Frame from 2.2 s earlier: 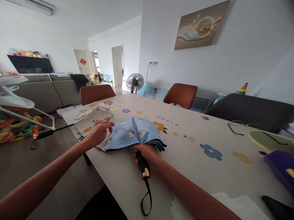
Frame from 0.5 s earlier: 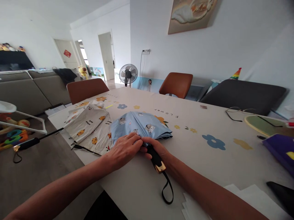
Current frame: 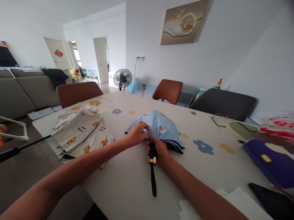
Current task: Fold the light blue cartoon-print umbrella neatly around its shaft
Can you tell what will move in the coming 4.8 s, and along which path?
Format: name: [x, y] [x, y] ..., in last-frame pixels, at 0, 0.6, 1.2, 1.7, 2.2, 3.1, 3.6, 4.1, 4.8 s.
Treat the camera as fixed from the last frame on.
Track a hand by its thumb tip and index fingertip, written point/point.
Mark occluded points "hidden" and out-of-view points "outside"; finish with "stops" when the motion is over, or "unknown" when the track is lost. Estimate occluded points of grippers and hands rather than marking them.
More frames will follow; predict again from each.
light blue cartoon-print umbrella: [155, 132] [170, 133] [177, 124] [181, 123] [184, 124] [176, 119] [176, 120] [173, 123] [168, 127]
left hand: [145, 132]/[150, 131] [171, 112]/[168, 117] [172, 105]/[174, 112] [171, 110]/[178, 120] [166, 116]/[165, 117] [175, 103]/[178, 108] [175, 104]/[177, 110] [173, 108]/[174, 113] [165, 110]/[165, 112]
right hand: [148, 136]/[149, 139] [160, 136]/[161, 143] [171, 130]/[174, 137] [179, 126]/[178, 130] [180, 126]/[182, 132] [167, 131]/[168, 136] [167, 129]/[165, 124] [166, 130]/[164, 130] [162, 132]/[157, 132]

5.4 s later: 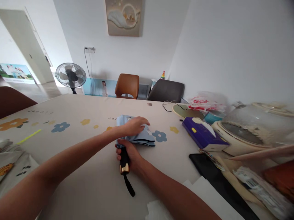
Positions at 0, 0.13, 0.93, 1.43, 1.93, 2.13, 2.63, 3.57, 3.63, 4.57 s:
light blue cartoon-print umbrella: [131, 137] [132, 137] [125, 134] [123, 134] [125, 132] [125, 133] [124, 132] [119, 132] [120, 132] [119, 128]
left hand: [142, 127]/[148, 128] [147, 134]/[154, 138] [90, 131]/[93, 130] [89, 143]/[97, 141] [88, 143]/[96, 140] [88, 143]/[96, 141] [91, 132]/[99, 131] [112, 115]/[116, 116] [112, 115]/[116, 115] [100, 106]/[120, 114]
right hand: [119, 141]/[118, 144] [119, 142]/[119, 144] [117, 143]/[117, 144] [119, 139]/[119, 142] [119, 143]/[122, 143] [123, 135]/[126, 140] [118, 141]/[122, 143] [108, 154]/[112, 156] [108, 153]/[111, 156] [118, 145]/[119, 154]

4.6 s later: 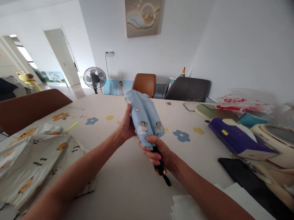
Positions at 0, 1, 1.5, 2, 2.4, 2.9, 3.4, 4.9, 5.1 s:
light blue cartoon-print umbrella: [146, 124] [145, 124] [140, 126] [139, 129] [139, 132] [145, 132] [145, 134] [149, 132] [144, 132]
left hand: [129, 103]/[145, 111] [144, 126]/[139, 128] unknown
right hand: [146, 138]/[147, 147] [145, 136]/[139, 139] [138, 141]/[142, 150] [134, 149]/[136, 154] [137, 142]/[129, 140] [135, 144]/[136, 144] [134, 145]/[132, 142] [138, 142]/[140, 143] [139, 141]/[141, 142]

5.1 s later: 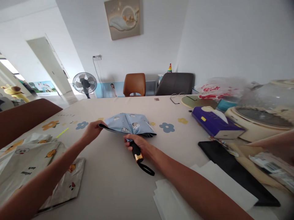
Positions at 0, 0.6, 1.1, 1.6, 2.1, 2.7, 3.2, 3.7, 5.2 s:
light blue cartoon-print umbrella: [130, 128] [127, 129] [124, 127] [126, 129] [123, 130] [131, 125] [130, 125] [123, 131] [127, 135]
left hand: [104, 126]/[107, 127] [101, 135]/[104, 135] [99, 120]/[101, 118] [107, 116]/[106, 119] [102, 119]/[102, 120] [119, 123]/[119, 117] [121, 109]/[122, 110] [113, 109]/[115, 110] unknown
right hand: [124, 136]/[126, 137] [126, 132]/[128, 135] [124, 138]/[127, 142] [124, 139]/[127, 144] [124, 137]/[126, 142] [124, 136]/[127, 142] [122, 141]/[125, 146] [117, 145]/[121, 153] [119, 142]/[120, 143]

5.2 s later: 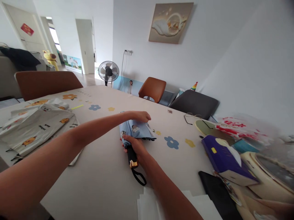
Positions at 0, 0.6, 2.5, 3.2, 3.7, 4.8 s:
light blue cartoon-print umbrella: [133, 132] [131, 133] [129, 129] [129, 129] [129, 130] [134, 125]
right hand: [124, 135]/[124, 136] [121, 138]/[123, 140] [133, 126]/[127, 132] [129, 129]/[128, 133] [127, 132]/[129, 132] [121, 138]/[124, 142]

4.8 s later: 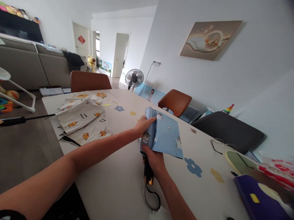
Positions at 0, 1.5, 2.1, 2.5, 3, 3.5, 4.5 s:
light blue cartoon-print umbrella: [158, 136] [153, 140] [151, 139] [148, 143] [149, 149] [149, 146] [144, 142]
right hand: [143, 145]/[145, 150] [137, 146]/[139, 149] [139, 146]/[138, 145] [136, 147]/[136, 149] [138, 147]/[137, 150] [138, 146]/[138, 149] [144, 141]/[141, 147]

